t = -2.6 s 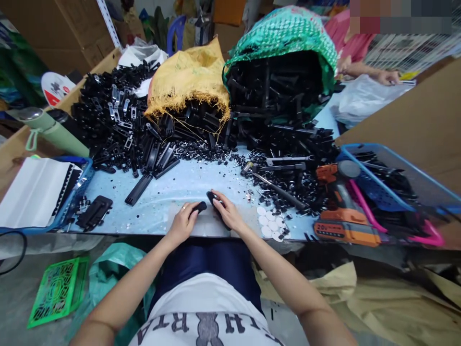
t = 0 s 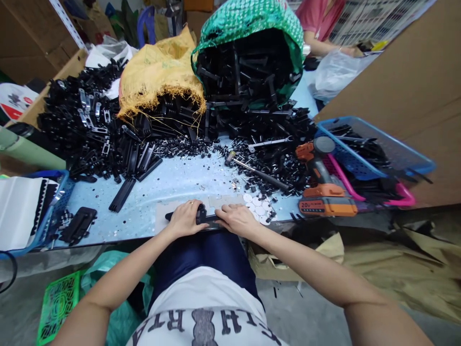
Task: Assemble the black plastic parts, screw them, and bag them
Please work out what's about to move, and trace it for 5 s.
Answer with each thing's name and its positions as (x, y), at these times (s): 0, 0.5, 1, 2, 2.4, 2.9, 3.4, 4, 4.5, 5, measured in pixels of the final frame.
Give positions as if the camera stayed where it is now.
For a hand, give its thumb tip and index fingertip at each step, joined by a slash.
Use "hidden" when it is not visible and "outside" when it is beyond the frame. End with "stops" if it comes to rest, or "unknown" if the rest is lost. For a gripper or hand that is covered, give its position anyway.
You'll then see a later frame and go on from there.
black plastic channel housing: (184, 216) (186, 215) (196, 207) (196, 208) (201, 209) (204, 211) (204, 231) (172, 173) (172, 173) (170, 177)
black plastic channel housing: hidden hidden hidden hidden hidden hidden hidden (188, 136) (185, 165) (209, 199)
left hand: (208, 226)/(204, 206) (209, 224)/(205, 209) (189, 156)/(192, 155) (182, 214)/(185, 207) (197, 216)/(196, 205) (207, 216)/(196, 212) (187, 240)/(197, 209) (158, 170)/(152, 163) (112, 163)/(106, 163) (159, 190)/(154, 181)
right hand: (216, 221)/(220, 215) (216, 219)/(220, 214) (218, 188)/(219, 184) (217, 201)/(215, 201) (213, 208)/(213, 211) (222, 222)/(234, 214) (191, 195)/(183, 190) (189, 142)/(192, 135) (188, 171)/(188, 160) (215, 189)/(213, 182)

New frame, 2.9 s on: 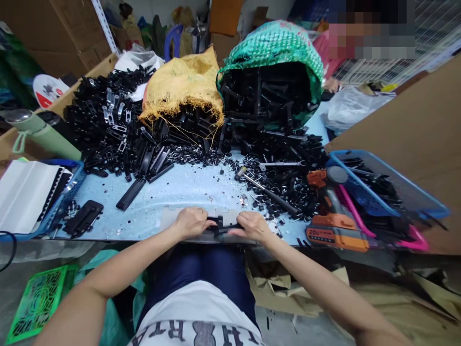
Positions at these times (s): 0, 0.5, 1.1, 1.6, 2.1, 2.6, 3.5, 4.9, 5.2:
black plastic channel housing: (212, 222) (214, 244) (184, 179) stops
black plastic channel housing: hidden hidden (204, 145) (204, 174) (218, 211) (202, 218) (217, 211) (221, 214) (217, 209)
long black plastic rod: (228, 229) (222, 239) hidden hidden hidden hidden hidden hidden hidden
left hand: (215, 228)/(204, 222) (200, 251)/(210, 220) (171, 174)/(167, 166) (126, 160)/(121, 159) (172, 195)/(167, 185) (207, 221)/(209, 212) (134, 172)/(126, 172) (209, 212)/(211, 200) (207, 211)/(210, 196)
right hand: (231, 237)/(242, 230) (206, 205)/(197, 199) (204, 151)/(208, 145) (203, 180)/(204, 169) (225, 201)/(222, 194) (217, 213)/(215, 214) (228, 215)/(228, 208) (216, 212)/(212, 197) (215, 215)/(213, 195)

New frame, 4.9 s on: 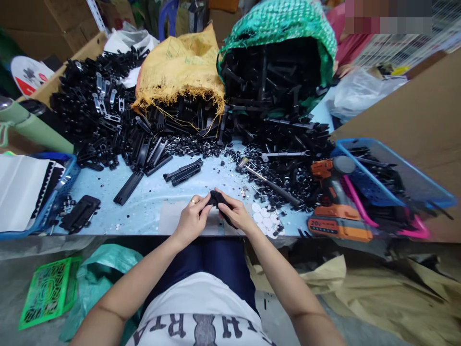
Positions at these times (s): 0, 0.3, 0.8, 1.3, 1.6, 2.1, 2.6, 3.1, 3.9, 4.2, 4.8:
black plastic channel housing: (223, 207) (218, 202) (213, 216) (192, 210) (190, 211) (187, 212) (200, 209) (198, 206) (198, 207) (201, 209) (195, 210)
long black plastic rod: hidden hidden hidden (244, 167) (217, 223) (212, 218) (229, 214) (229, 214) (229, 214) (233, 212) (232, 211)
short black plastic lever: (210, 200) (210, 197) (196, 206) hidden hidden hidden (185, 224) (183, 218) (185, 219) (184, 210) (186, 220)
left hand: (210, 206)/(213, 193) (209, 204)/(211, 190) (201, 208)/(205, 192) (200, 215)/(203, 203) (208, 218)/(210, 206) (213, 228)/(207, 210) (227, 165)/(225, 166) (175, 196)/(176, 201) (180, 203)/(178, 195) (214, 224)/(211, 207) (196, 225)/(189, 224)
right hand: (218, 205)/(213, 189) (217, 209)/(215, 188) (228, 186)/(225, 174) (253, 175)/(257, 173) (220, 227)/(224, 221) (221, 218)/(223, 213) (235, 173)/(233, 170) (223, 172)/(223, 170) (214, 208)/(211, 208) (218, 218)/(213, 205) (201, 220)/(195, 205)

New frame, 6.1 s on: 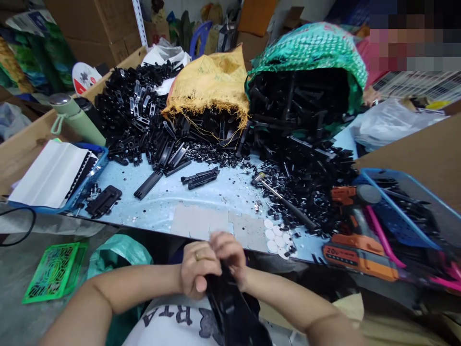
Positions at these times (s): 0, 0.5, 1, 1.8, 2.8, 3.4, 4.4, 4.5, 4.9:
black plastic channel housing: (200, 178) (206, 175) (212, 173) stops
black plastic channel housing: (227, 298) (200, 200) (207, 185) stops
black plastic channel housing: hidden hidden (220, 123) (222, 219) (231, 227) (235, 206) (219, 214) (219, 212) (219, 219)
left hand: (201, 290)/(223, 275) (205, 207)/(208, 197) (175, 161)/(169, 154) (173, 179)/(172, 174) (212, 201)/(215, 189) (223, 212)/(226, 197) (210, 211)/(216, 197) (214, 216)/(225, 210) (220, 218)/(228, 212)
right hand: (217, 260)/(204, 255) (203, 174)/(203, 164) (217, 131)/(227, 123) (230, 215)/(221, 210) (227, 222)/(221, 209) (230, 212)/(230, 193) (228, 183)/(226, 175) (244, 158)/(248, 149) (239, 140)/(257, 126)

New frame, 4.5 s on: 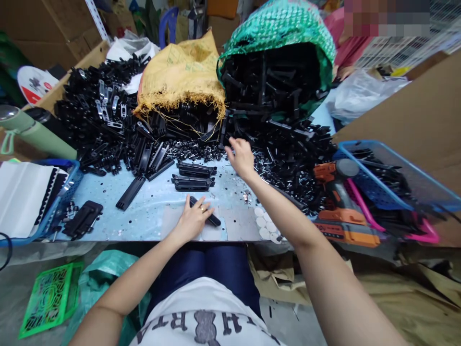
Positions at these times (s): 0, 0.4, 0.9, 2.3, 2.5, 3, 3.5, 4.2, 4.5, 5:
black plastic channel housing: (206, 212) (208, 218) (192, 217) (189, 223) stops
left hand: (202, 217)/(213, 208) (209, 217)/(217, 209) (195, 218)/(203, 208) (207, 207)/(205, 187) (208, 206)/(206, 189) (217, 211)/(217, 189) (217, 208)/(217, 187) (209, 198)/(200, 180) stops
right hand: (225, 152)/(228, 142) (218, 134)/(234, 117) (250, 162)/(249, 157) (211, 212)/(207, 212) (207, 211)/(204, 212) (206, 206)/(207, 189) (206, 207)/(214, 191) (202, 198)/(204, 191) stops

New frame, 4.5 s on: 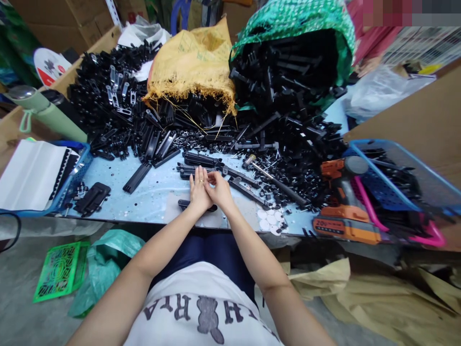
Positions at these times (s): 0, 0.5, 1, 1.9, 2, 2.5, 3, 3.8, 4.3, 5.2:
left hand: (213, 188)/(204, 170) (213, 188)/(205, 170) (212, 189)/(205, 171) (211, 186)/(208, 168) (211, 186)/(208, 168) (213, 185)/(207, 168) (213, 185)/(207, 168) (212, 186)/(208, 168) (210, 185)/(207, 168) (216, 201)/(215, 185)
right hand: (207, 184)/(207, 178) (207, 185)/(207, 178) (207, 183)/(206, 178) (207, 184)/(206, 177) (207, 184)/(206, 177) (207, 184)/(208, 177) (207, 183)/(208, 177) (207, 183)/(207, 175) (207, 183)/(207, 175) (237, 189)/(241, 185)

